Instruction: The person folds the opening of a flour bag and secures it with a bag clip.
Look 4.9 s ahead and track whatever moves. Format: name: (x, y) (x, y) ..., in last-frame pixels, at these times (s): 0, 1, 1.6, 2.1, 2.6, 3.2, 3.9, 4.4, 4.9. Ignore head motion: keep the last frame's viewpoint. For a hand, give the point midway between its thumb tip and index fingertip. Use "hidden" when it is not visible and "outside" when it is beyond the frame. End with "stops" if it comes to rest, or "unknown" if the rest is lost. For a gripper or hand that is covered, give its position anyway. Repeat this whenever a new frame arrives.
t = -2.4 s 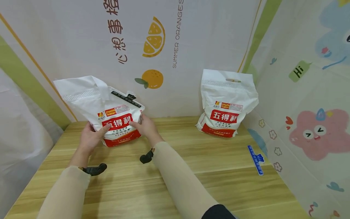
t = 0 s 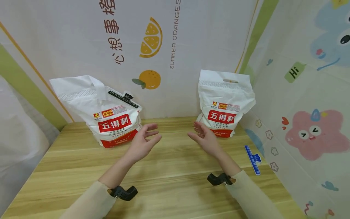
white flour bag with red label: (223, 106) (223, 106) (223, 105) (223, 105) (221, 107) (215, 110) (208, 113) (203, 116) (198, 117)
left hand: (156, 130) (195, 113) (209, 109) (207, 110) (205, 114) (200, 119) (192, 122) (189, 123) (183, 125)
right hand: (188, 128) (242, 115) (231, 113) (228, 115) (227, 118) (222, 121) (216, 124) (212, 126) (206, 127)

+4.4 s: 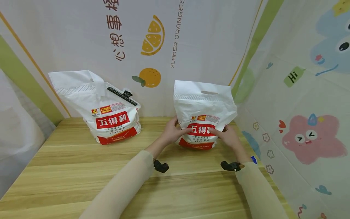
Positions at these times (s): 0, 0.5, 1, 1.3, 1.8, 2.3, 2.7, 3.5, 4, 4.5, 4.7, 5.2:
white flour bag with red label: (202, 116) (197, 117) (188, 120) (182, 121) (173, 124) (168, 126) (164, 127) stops
left hand: (187, 123) (181, 125) (172, 128) (166, 130) (158, 133) (152, 136) (148, 138) (146, 139) (125, 122) (130, 95) (149, 91) (175, 95)
right hand: (210, 127) (204, 127) (195, 130) (190, 132) (183, 134) (178, 135) (175, 137) (173, 137) (190, 129) (195, 123) (194, 121) (192, 123)

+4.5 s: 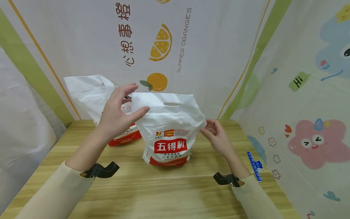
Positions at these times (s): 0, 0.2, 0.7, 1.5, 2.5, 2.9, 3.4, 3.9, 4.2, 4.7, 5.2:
left hand: (140, 98) (157, 94) (181, 98) (181, 98) (187, 115) (181, 113) (179, 110) stops
right hand: (200, 125) (200, 124) (197, 125) (196, 124) (196, 127) (193, 125) (189, 125) (191, 127) (189, 124) (185, 117) (182, 112)

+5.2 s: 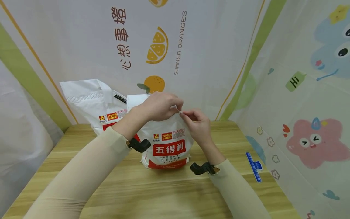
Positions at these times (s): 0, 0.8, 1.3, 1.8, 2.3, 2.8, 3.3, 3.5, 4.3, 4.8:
blue bag clip: (255, 167) (255, 167) (255, 167) (255, 167) (255, 167) (255, 167) (255, 167) (253, 168) (250, 167) (243, 165)
right hand: (179, 115) (189, 126) (191, 129) (192, 130) (195, 131) (234, 136) (256, 155) (256, 161) (251, 165) (244, 163)

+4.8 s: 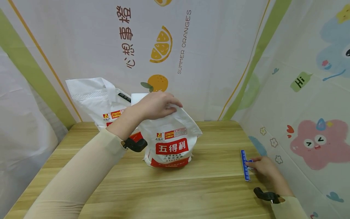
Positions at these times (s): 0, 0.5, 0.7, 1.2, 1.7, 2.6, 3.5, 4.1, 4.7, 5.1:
blue bag clip: (246, 165) (243, 151) (243, 146) (240, 139) (237, 130) (221, 116) (198, 114) (192, 120) (189, 120) (189, 120)
right hand: (247, 164) (244, 151) (244, 146) (242, 139) (239, 130) (224, 117) (201, 114) (195, 119) (191, 118) (191, 117)

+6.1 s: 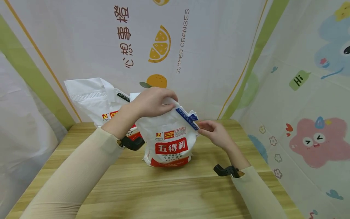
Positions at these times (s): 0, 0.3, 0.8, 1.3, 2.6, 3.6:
left hand: (173, 104) (174, 103) (175, 101) (154, 92) (144, 130) (157, 146)
right hand: (195, 128) (196, 131) (196, 131) (194, 132) (191, 137) (180, 147)

